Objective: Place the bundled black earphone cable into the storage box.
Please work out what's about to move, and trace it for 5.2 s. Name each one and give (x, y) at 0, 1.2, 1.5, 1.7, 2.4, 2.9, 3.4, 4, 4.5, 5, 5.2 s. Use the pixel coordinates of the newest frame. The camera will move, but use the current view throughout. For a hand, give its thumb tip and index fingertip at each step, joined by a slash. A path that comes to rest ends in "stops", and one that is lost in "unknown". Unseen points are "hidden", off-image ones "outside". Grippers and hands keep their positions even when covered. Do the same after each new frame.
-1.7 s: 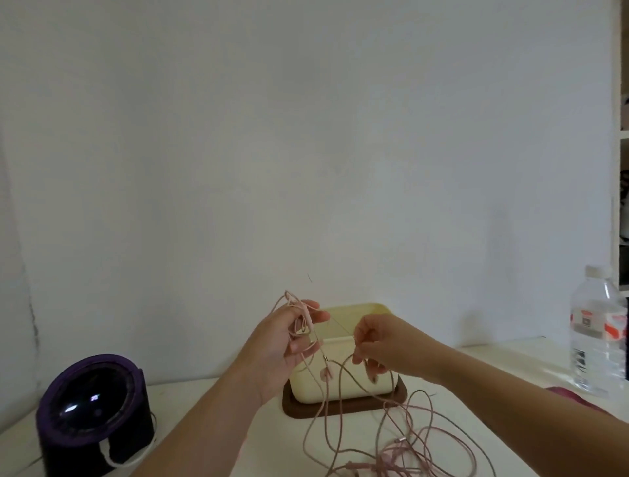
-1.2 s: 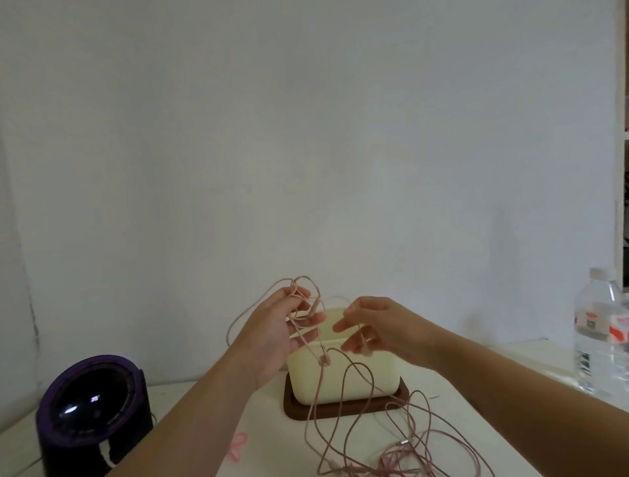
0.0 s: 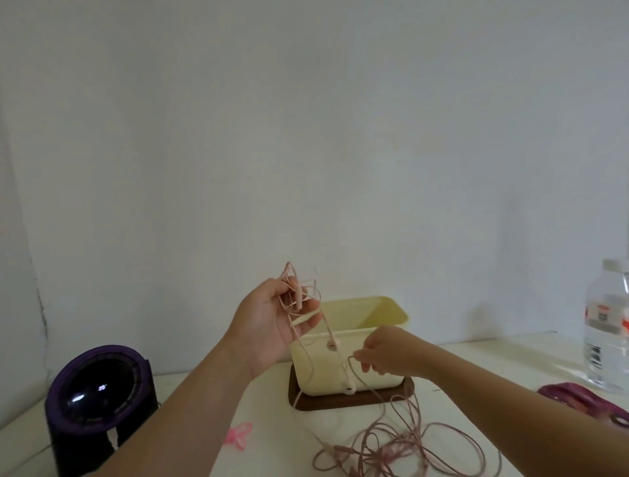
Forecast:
light pink wired earphones: (300, 300) (322, 355) (350, 325) (349, 326) (318, 308) (311, 292) (296, 275) (280, 319) (272, 269) (248, 290) (247, 323)
tangled dark pink earphones: (393, 445) (410, 423) stops
left hand: (294, 285)/(301, 286) (311, 336)/(329, 341) (272, 333)/(289, 320) (284, 358)/(296, 357) (303, 291)/(315, 297) (257, 283)/(265, 282) (215, 289)/(228, 286) (252, 283)/(268, 289) (216, 278)/(214, 303) (160, 284)/(170, 279) (174, 286)/(178, 279)
right hand: (353, 351)/(366, 371) (309, 325)/(312, 325) (340, 296)/(332, 297) (340, 306)/(331, 305) (328, 292)/(320, 282) (352, 281)/(345, 275) (380, 264)/(368, 291) (303, 332)/(300, 299) (342, 244)/(330, 263) (327, 318)/(329, 324) (357, 342)/(364, 358)

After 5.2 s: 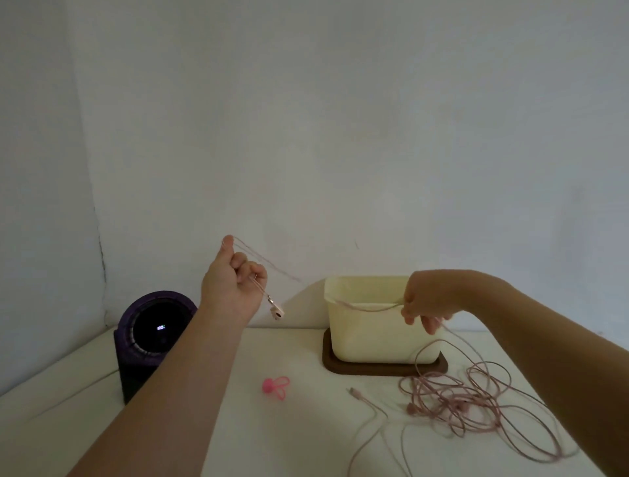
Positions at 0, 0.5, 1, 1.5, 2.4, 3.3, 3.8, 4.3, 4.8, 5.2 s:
light pink wired earphones: (300, 282) (278, 215) (276, 304) (269, 266) (301, 248) (316, 166) (317, 169) (313, 209) (308, 219) (307, 225)
left hand: (234, 240)/(238, 234) (246, 245)/(254, 240) (275, 250)/(297, 262) (234, 222)/(250, 230) (304, 236)/(317, 252) (325, 164)/(319, 158) (315, 164)/(319, 170) (305, 203)/(309, 211) (296, 203)/(293, 216) (274, 189)/(263, 211)
right hand: (405, 313)/(412, 328) (345, 209)/(339, 234) (291, 322)/(288, 287) (322, 314)/(319, 321) (300, 238)/(303, 235) (318, 148)/(313, 144) (322, 160)/(320, 154) (336, 211)/(336, 207) (360, 253)/(359, 249) (383, 272)/(379, 270)

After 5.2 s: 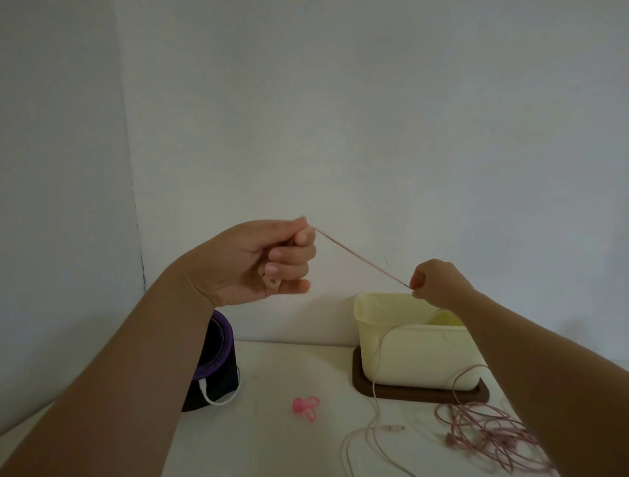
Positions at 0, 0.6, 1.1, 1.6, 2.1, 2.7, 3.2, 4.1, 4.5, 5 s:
light pink wired earphones: (339, 246) (329, 255) (330, 268) (359, 314) (356, 316) (376, 330) (364, 313) (368, 336) (374, 330) (378, 335)
left hand: (310, 215)/(301, 239) (344, 216)/(361, 224) (326, 235)/(347, 232) (362, 296)/(380, 302) (352, 300)/(364, 303) (379, 312)/(393, 319) (362, 288)/(384, 289) (379, 315)/(393, 332) (381, 327)/(395, 319) (389, 327)/(400, 322)
right hand: (417, 292)/(412, 290) (343, 285)/(321, 249) (342, 316)/(337, 334) (358, 273)/(362, 291) (359, 290)/(358, 303) (380, 283)/(379, 296) (374, 306)/(375, 326) (375, 308)/(376, 314) (379, 299)/(375, 302) (376, 301)/(373, 303)

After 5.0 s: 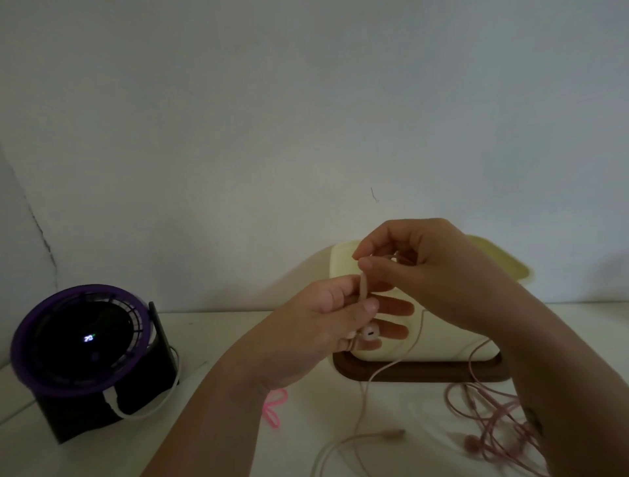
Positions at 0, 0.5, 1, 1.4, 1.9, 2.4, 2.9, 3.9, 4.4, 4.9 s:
light pink wired earphones: (364, 315) (327, 263) (335, 289) (336, 268) (336, 300) (316, 250) (337, 303) (335, 301) (336, 308) (330, 286)
left hand: (381, 301)/(398, 289) (312, 232)/(357, 214) (335, 255)/(364, 278) (328, 228)/(368, 229) (341, 263)/(372, 287) (306, 225)/(349, 211) (342, 269)/(372, 289) (342, 260)/(371, 291) (344, 279)/(356, 302) (326, 258)/(340, 273)
right hand: (358, 259)/(353, 262) (336, 266)/(344, 300) (362, 243)/(361, 281) (351, 258)/(361, 294) (348, 263)/(358, 297) (333, 270)/(332, 304) (345, 268)/(356, 289) (339, 301)/(343, 319) (351, 263)/(346, 282) (336, 293)/(347, 299)

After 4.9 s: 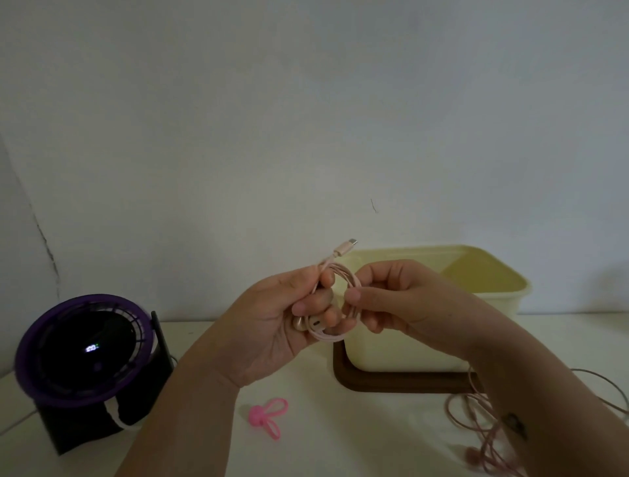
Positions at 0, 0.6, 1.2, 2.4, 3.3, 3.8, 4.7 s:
light pink wired earphones: (332, 298) (345, 290) (351, 278) (334, 305) (218, 402) (220, 394) (221, 387)
bright pink cable tie: (265, 420) (265, 420) (265, 420) (265, 420) (240, 421) (233, 417) (250, 402)
left hand: (329, 270)/(342, 285) (329, 262)/(339, 290) (342, 268)/(344, 304) (330, 320)/(332, 345) (226, 395)/(249, 406) (227, 391)/(252, 407) (228, 383)/(254, 390)
right hand: (338, 304)/(348, 311) (349, 291)/(348, 300) (348, 277)/(342, 280) (317, 305)/(320, 301) (247, 411)/(238, 406) (237, 411)/(229, 402) (257, 385)/(264, 383)

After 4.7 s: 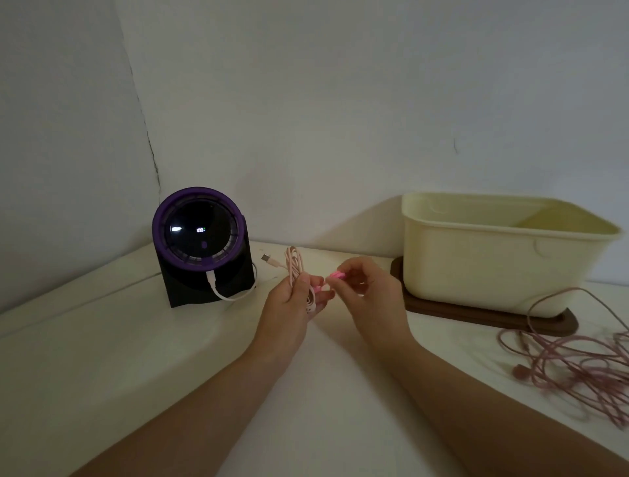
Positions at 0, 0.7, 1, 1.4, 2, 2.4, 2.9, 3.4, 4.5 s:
light pink wired earphones: (298, 276) (403, 319) (392, 318) (355, 301) (403, 388) (411, 407) (417, 374) (432, 361) (440, 329)
bright pink cable tie: (329, 280) (434, 335) (431, 347) (421, 326) (441, 364) (446, 394) (443, 382) (442, 384) (439, 351)
left hand: (303, 276)/(325, 284) (409, 319)/(427, 345) (401, 320)/(423, 345) (363, 296)/(385, 317) (437, 358)/(435, 390) (444, 398)/(438, 416) (434, 361)/(437, 399) (433, 364)/(431, 393) (434, 309)/(431, 334)
right hand: (329, 279)/(336, 277) (426, 325)/(417, 317) (408, 335)/(409, 336) (452, 306)/(452, 299) (430, 338)/(419, 335) (411, 352)/(403, 350) (430, 367)/(428, 361) (422, 354)/(426, 357) (416, 370)/(404, 347)

